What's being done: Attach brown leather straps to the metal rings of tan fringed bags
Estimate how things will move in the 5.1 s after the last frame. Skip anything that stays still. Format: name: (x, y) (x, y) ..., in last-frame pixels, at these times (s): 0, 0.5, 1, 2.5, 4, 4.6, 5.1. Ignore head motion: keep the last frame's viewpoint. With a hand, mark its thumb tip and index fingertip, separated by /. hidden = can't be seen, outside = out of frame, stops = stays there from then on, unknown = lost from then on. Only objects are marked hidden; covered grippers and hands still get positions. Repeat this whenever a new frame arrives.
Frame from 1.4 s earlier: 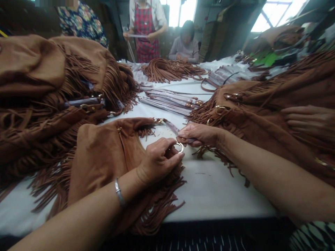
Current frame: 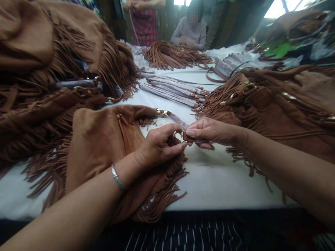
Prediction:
tan fringed bag: (107, 150) (109, 151) (104, 151) (105, 157) (104, 157) (108, 155) (108, 156)
plastic-wrapped brown leather strap: (182, 123) (192, 113) (191, 109) (203, 123) (199, 131) (205, 124) (205, 127)
left hand: (185, 144)/(185, 134) (186, 148)/(185, 147) (177, 142)/(182, 147) (183, 155)/(183, 158) (192, 161)/(183, 164) (198, 168)/(188, 169) (201, 167)/(193, 169)
right hand: (186, 133)/(192, 144) (189, 136)/(205, 138) (186, 146)/(202, 145) (198, 148)/(200, 150) (193, 153)/(196, 150) (207, 153)/(206, 157) (201, 155)/(197, 153)

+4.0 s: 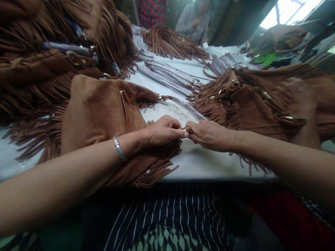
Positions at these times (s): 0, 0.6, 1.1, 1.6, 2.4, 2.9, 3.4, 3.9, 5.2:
tan fringed bag: (107, 124) (108, 125) (100, 130) (103, 131) (107, 132) (104, 135) (101, 135) (98, 130) (112, 131)
plastic-wrapped brown leather strap: (195, 114) (203, 107) (195, 113) (170, 108) (181, 112) (180, 109) (179, 112) (180, 115) (198, 108)
left hand: (189, 134)/(180, 138) (194, 139)/(184, 141) (197, 138)/(188, 142) unknown
right hand: (188, 132)/(190, 131) (201, 131)/(199, 135) (195, 133)/(192, 132) (204, 125)/(207, 132) (205, 128)/(207, 132) (194, 110)/(195, 117) (193, 111)/(194, 118) (189, 115)/(192, 124) (211, 128)/(208, 130)

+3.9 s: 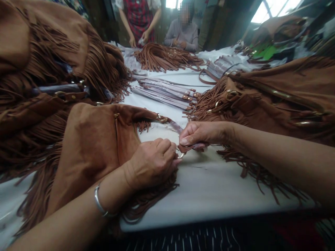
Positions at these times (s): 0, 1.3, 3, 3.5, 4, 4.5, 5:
tan fringed bag: (99, 153) (112, 155) hidden outside stops
plastic-wrapped brown leather strap: (179, 130) (197, 123) hidden outside stops
plastic-wrapped brown leather strap: hidden hidden (165, 87) (153, 86) (155, 96) (160, 123) hidden
plastic-wrapped brown leather strap: hidden hidden hidden (150, 94) (149, 100) (161, 112) (161, 112)
left hand: (179, 159)/(174, 153) (146, 189)/(145, 185) (137, 102)/(136, 99) (140, 137)/(141, 130) unknown
right hand: (181, 144)/(188, 152) (209, 159)/(208, 159) (204, 142)/(194, 136) (175, 100)/(173, 102) (169, 118)/(173, 114) (179, 152)/(180, 152) (278, 117)/(242, 118)

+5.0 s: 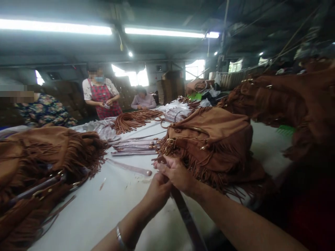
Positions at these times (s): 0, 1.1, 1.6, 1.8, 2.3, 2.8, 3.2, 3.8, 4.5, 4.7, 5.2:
plastic-wrapped brown leather strap: (183, 209) hidden (288, 245) outside (142, 196) (118, 179) (82, 176) (129, 189) (123, 190) (124, 191) (120, 190)
tan fringed bag: (212, 136) hidden hidden hidden (83, 243) (71, 232) (89, 225) (108, 240) (103, 245) (105, 245) (102, 249)

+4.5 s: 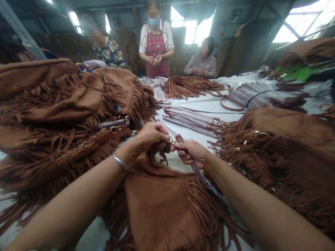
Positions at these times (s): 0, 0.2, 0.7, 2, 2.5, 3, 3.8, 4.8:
plastic-wrapped brown leather strap: (207, 183) (205, 182) (205, 181) (209, 201) (206, 200) (212, 212) (207, 208) (204, 206)
tan fringed bag: (160, 206) (159, 203) (157, 206) (161, 210) (161, 208) (162, 212) stops
left hand: (171, 137)/(166, 133) (164, 133)/(161, 130) (137, 128)/(139, 127) (180, 165)/(174, 154) (178, 172)/(175, 159) (180, 180)/(179, 161) (180, 176)/(180, 164) (180, 175)/(175, 161)
right hand: (174, 144)/(173, 149) (175, 140)/(171, 148) (172, 146)/(174, 147) (184, 158)/(186, 161) (183, 157)/(181, 163) (183, 166)/(185, 168) (184, 164)/(182, 170) (183, 162)/(183, 169)

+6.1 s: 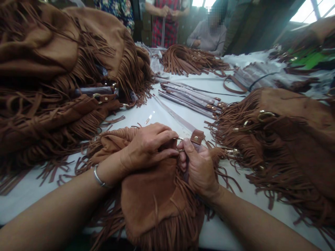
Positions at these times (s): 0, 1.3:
plastic-wrapped brown leather strap: (202, 178) (225, 177)
right hand: (186, 135)/(181, 145) (184, 135)/(189, 145)

